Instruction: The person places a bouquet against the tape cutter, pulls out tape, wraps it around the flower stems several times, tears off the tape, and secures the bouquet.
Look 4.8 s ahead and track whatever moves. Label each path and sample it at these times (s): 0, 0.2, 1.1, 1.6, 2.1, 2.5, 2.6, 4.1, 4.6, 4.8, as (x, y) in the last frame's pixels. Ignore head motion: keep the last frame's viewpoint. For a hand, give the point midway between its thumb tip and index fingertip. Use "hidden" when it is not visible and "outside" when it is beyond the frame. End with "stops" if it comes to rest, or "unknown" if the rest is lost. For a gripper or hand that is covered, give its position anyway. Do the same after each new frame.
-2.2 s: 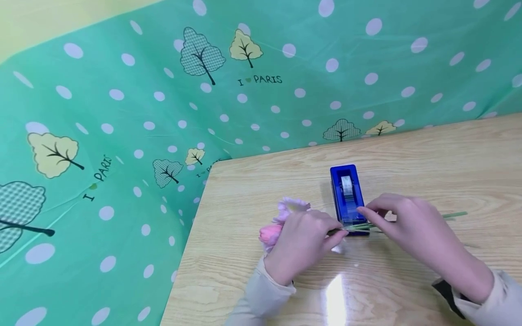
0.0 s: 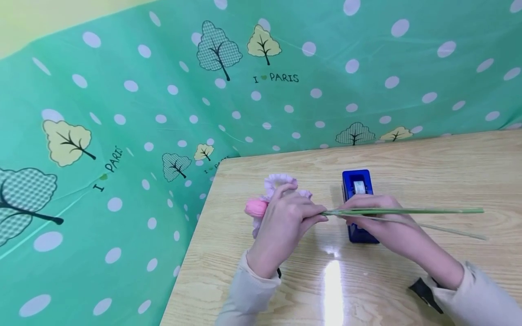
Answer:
pink and purple flower bouquet: (310, 211) (310, 211) (314, 210) (315, 210) (318, 212) (318, 212) (316, 209) (315, 210) (308, 204) (303, 198)
left hand: (325, 217) (326, 215) (328, 206) (326, 204) (331, 203) (329, 202) (327, 201) (336, 207) (322, 199) (314, 198)
right hand: (338, 216) (339, 217) (338, 219) (339, 217) (342, 212) (340, 208) (337, 211) (345, 211) (348, 210) (355, 215)

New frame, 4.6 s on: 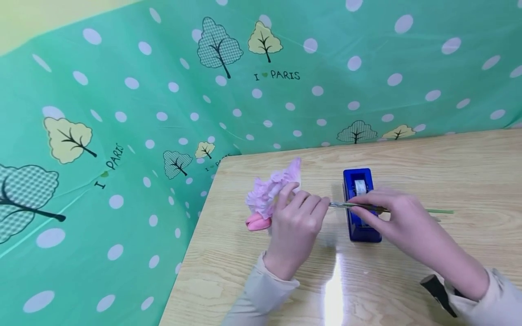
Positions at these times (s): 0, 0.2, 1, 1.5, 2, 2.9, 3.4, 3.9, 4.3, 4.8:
pink and purple flower bouquet: (308, 202) (304, 197) (306, 178) (304, 176) (305, 169) (293, 172) (292, 174) (295, 180) (292, 185) (293, 189)
left hand: (322, 198) (315, 197) (341, 205) (332, 197) (319, 192) (299, 192) (295, 193) (297, 200) (295, 207) (295, 210)
right hand: (349, 209) (355, 214) (348, 209) (338, 220) (316, 231) (290, 227) (289, 222) (292, 228) (292, 232) (293, 235)

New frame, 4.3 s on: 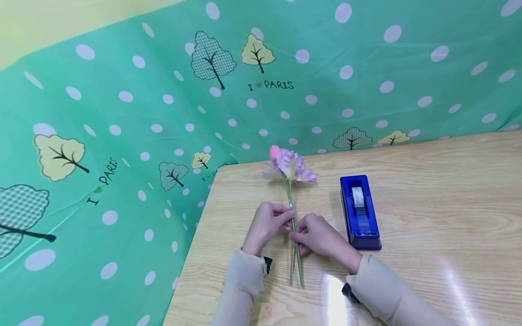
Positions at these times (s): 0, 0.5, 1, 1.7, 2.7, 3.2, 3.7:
left hand: (292, 215) (292, 219) (293, 222) (291, 219) (287, 219) (275, 204) (287, 200)
right hand: (289, 242) (290, 245) (291, 244) (291, 245) (290, 245) (290, 238) (293, 229)

